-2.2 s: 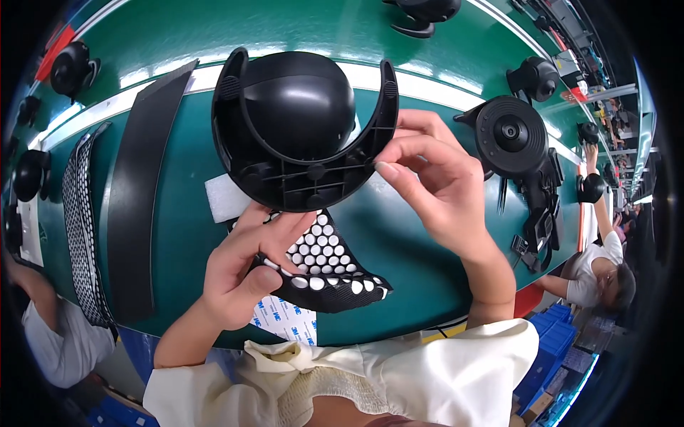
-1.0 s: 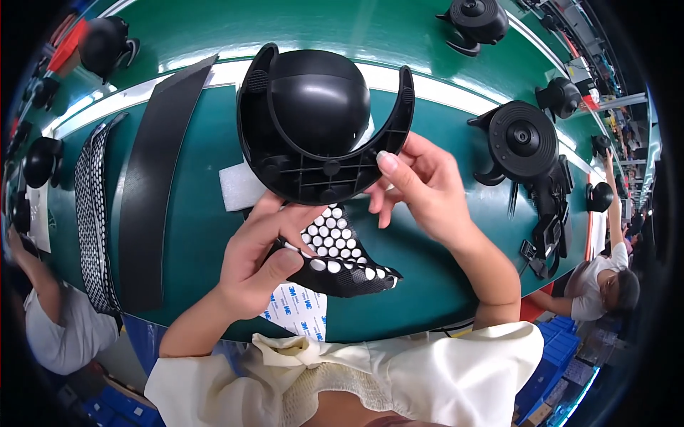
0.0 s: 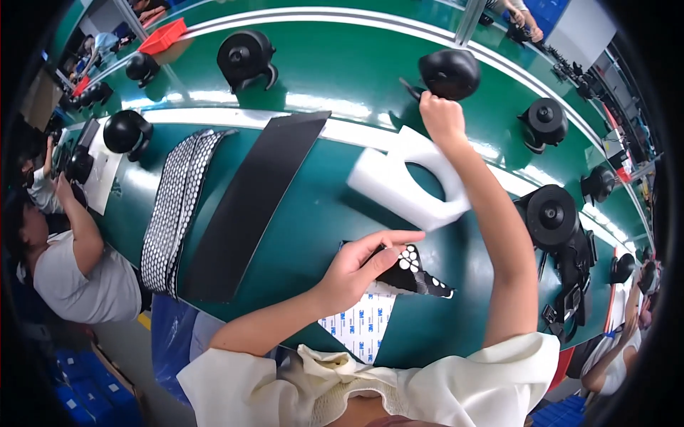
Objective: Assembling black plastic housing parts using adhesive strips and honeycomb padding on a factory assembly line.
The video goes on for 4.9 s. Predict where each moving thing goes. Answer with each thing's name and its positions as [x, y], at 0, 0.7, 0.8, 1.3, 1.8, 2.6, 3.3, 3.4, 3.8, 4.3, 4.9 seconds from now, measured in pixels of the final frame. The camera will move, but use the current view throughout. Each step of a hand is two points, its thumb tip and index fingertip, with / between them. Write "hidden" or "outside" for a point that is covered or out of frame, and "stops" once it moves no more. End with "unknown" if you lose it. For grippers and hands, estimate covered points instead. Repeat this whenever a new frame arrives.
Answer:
black plastic housing with crescent base: [449, 75] [524, 108] stops
black plastic housing with crescent base: [544, 123] [544, 123] [544, 123] [571, 143] [569, 136] [420, 175] [472, 133] [503, 98] [486, 86] [557, 137] [557, 137]
black plastic housing with crescent base: [246, 60] [246, 60] [246, 60] [246, 60] [246, 60] [246, 60] [246, 60] [246, 60] [246, 60] [246, 60] [424, 79]
honeycomb sheet of adhesive pads: [410, 272] [374, 272] [376, 266] [394, 262] [387, 252] [387, 249] [390, 268] [394, 269] [374, 264] [390, 268] [392, 269]
left hand: [397, 251]/[406, 260] [337, 241]/[336, 247] [337, 233]/[338, 239] [369, 244]/[362, 240] [371, 241]/[379, 237] [368, 232]/[369, 241] [371, 261]/[364, 256] [370, 260]/[364, 256] [348, 253]/[346, 252] [375, 260]/[369, 257] [382, 262]/[376, 257]
right hand: [431, 104]/[432, 105] [527, 96]/[539, 97] [566, 116]/[582, 106] [583, 141]/[584, 140] [606, 148]/[579, 126] [442, 179]/[440, 198] [471, 163]/[468, 163] [462, 139]/[462, 130] [450, 120]/[459, 105] [423, 97]/[443, 71] [452, 54]/[422, 63]

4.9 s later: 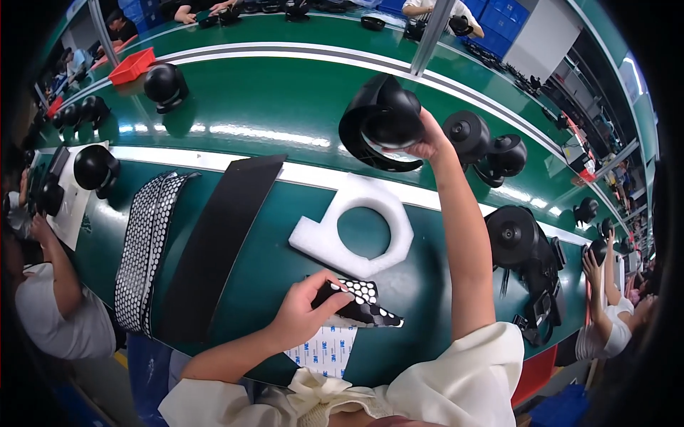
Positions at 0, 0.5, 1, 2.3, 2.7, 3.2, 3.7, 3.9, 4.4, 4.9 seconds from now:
black plastic housing with crescent base: [383, 123] [385, 134] [396, 126] [501, 175] stops
black plastic housing with crescent base: [166, 85] [166, 85] [166, 85] [166, 85] [166, 85] [202, 87] [237, 120] [278, 198] [382, 230] [366, 225]
honeycomb sheet of adhesive pads: [359, 303] [355, 300] [351, 296] [349, 307] [288, 319] [266, 314] [270, 325] [308, 307] [342, 250] [365, 285]
left hand: [349, 298]/[343, 294] [342, 291]/[339, 290] [332, 282]/[331, 281] [331, 292]/[333, 285] [237, 305]/[236, 300] [241, 309]/[244, 307] [232, 314]/[240, 314] [275, 287]/[274, 288] [322, 212]/[315, 221] [347, 294]/[327, 283]
right hand: [410, 95]/[382, 105] [410, 111]/[380, 121] [419, 101]/[418, 97] [524, 230]/[548, 211] [260, 117]/[254, 76] [238, 92]/[219, 54] [317, 131]/[306, 119] [349, 216]/[355, 161] [374, 257]/[406, 185] [450, 255]/[453, 234]

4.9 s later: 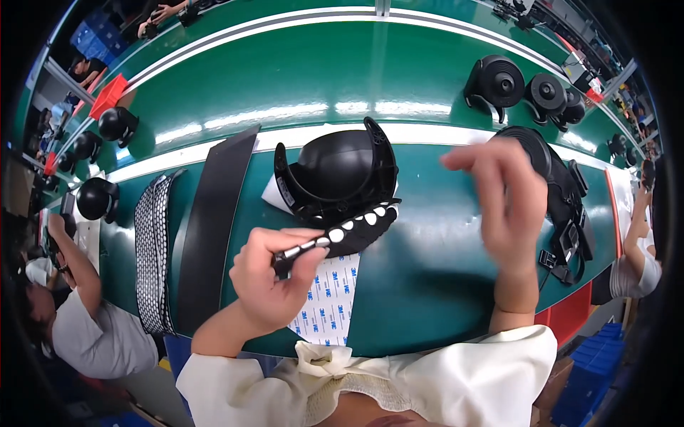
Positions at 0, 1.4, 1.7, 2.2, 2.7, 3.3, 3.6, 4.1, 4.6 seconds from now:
black plastic housing with crescent base: [338, 173] [338, 173] [329, 180] [320, 181] [323, 180] [332, 177] [357, 183] [346, 183] [350, 180]
honeycomb sheet of adhesive pads: [340, 237] [332, 238] [334, 243] [332, 252] [332, 252] [331, 246] stops
left hand: [322, 250]/[296, 242] [341, 237]/[332, 232] [328, 251]/[323, 238] [342, 274]/[337, 255] [343, 273]/[336, 254] [341, 269]/[334, 249] [328, 255]/[324, 240] [314, 254]/[313, 246] [308, 260]/[306, 246]
right hand: [438, 187]/[437, 162] [370, 240]/[356, 230] [348, 162]/[342, 122] [315, 175]/[301, 137] [314, 183]/[298, 158] [325, 232]/[305, 129] [424, 130]/[420, 129] [402, 149]/[400, 140] [430, 156]/[427, 130]

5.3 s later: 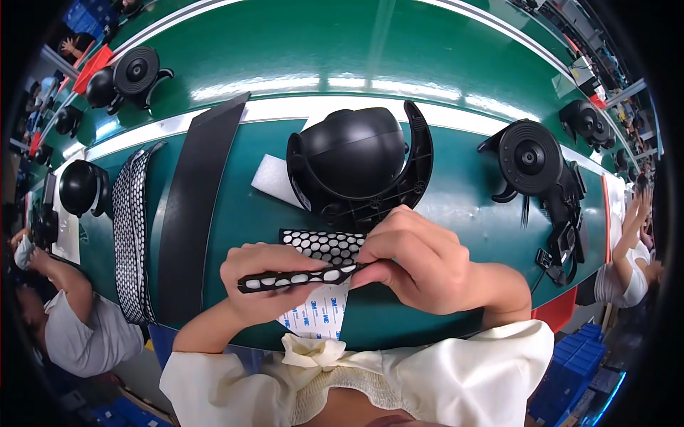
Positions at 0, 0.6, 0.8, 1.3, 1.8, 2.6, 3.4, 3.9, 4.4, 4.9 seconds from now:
honeycomb sheet of adhesive pads: [315, 262] [304, 258] [302, 256] [300, 255] [302, 256] [303, 256] [299, 275] [296, 262] [306, 258] [324, 273]
left hand: [319, 286]/[319, 255] [314, 270]/[304, 254] [313, 271]/[301, 255] [306, 275]/[298, 258] [311, 278]/[307, 259] [312, 271]/[307, 254] [318, 306]/[313, 249] [307, 293]/[311, 274] [310, 279]/[314, 254] [316, 312]/[328, 285]
right hand: [354, 279]/[368, 252] [373, 258]/[356, 236] [380, 272]/[357, 244] [348, 274]/[343, 239] [355, 266]/[346, 238] [356, 255]/[350, 232] [355, 273]/[346, 246] [346, 279]/[337, 249] [368, 254]/[360, 264] [348, 220]/[336, 165]

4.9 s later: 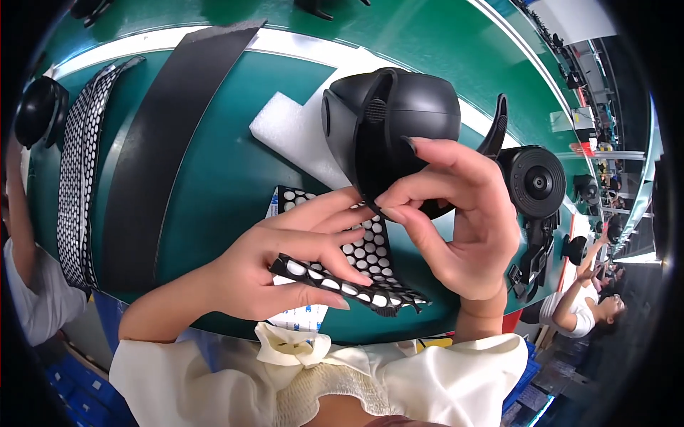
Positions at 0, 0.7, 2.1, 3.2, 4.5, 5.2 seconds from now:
black plastic housing with crescent base: [401, 133] [398, 129] [399, 131] [411, 139] stops
honeycomb sheet of adhesive pads: [353, 267] [355, 267] [353, 265] [358, 260] [330, 244] [327, 252]
left hand: [337, 315]/[359, 284] [334, 302]/[355, 279] [335, 300]/[358, 278] [332, 302]/[355, 267] [337, 281]/[343, 254] [338, 293]/[316, 273]
right hand: [400, 208]/[423, 142] [388, 220]/[403, 178] [390, 208]/[383, 191] [436, 206]/[436, 190] [371, 279]/[392, 255] [368, 303]/[405, 233]

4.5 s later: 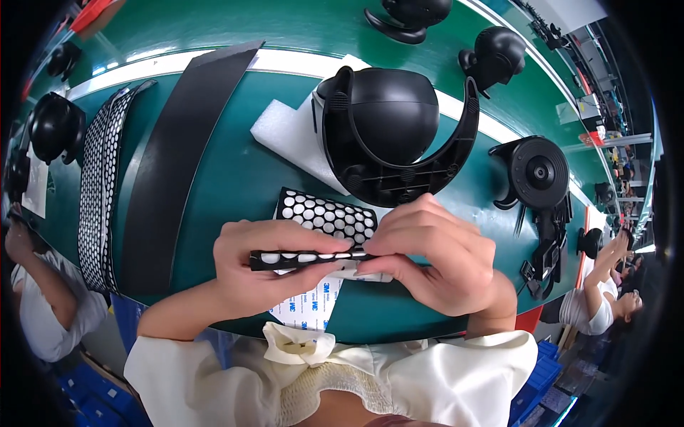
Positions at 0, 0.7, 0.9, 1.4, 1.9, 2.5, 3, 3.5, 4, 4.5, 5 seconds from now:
black plastic housing with crescent base: [392, 133] [392, 133] [392, 133] [392, 133] [389, 132] [389, 125] [388, 125] [387, 125] [388, 124] [379, 123] outside
honeycomb sheet of adhesive pads: [323, 235] [320, 241] [321, 241] [328, 241] [363, 263] [368, 258] [363, 248] [366, 242] [365, 241] [358, 237] [355, 246]
left hand: [333, 271]/[335, 243] [334, 283]/[313, 264] [335, 282]/[313, 264] [336, 269]/[328, 256] [349, 314]/[361, 288] [343, 295]/[348, 271] [331, 284]/[338, 257] [328, 273]/[329, 251] [329, 270]/[326, 246] [327, 259]/[318, 247] [325, 268]/[324, 256]
right hand: [364, 268]/[378, 241] [358, 288]/[381, 215] [356, 279]/[385, 219] [395, 275]/[415, 256] [418, 208]/[445, 173] [414, 226]/[414, 207] [449, 168]/[451, 157] [445, 172]/[447, 158] [451, 169]/[455, 156] [426, 161]/[408, 154] [395, 33]/[403, 38]

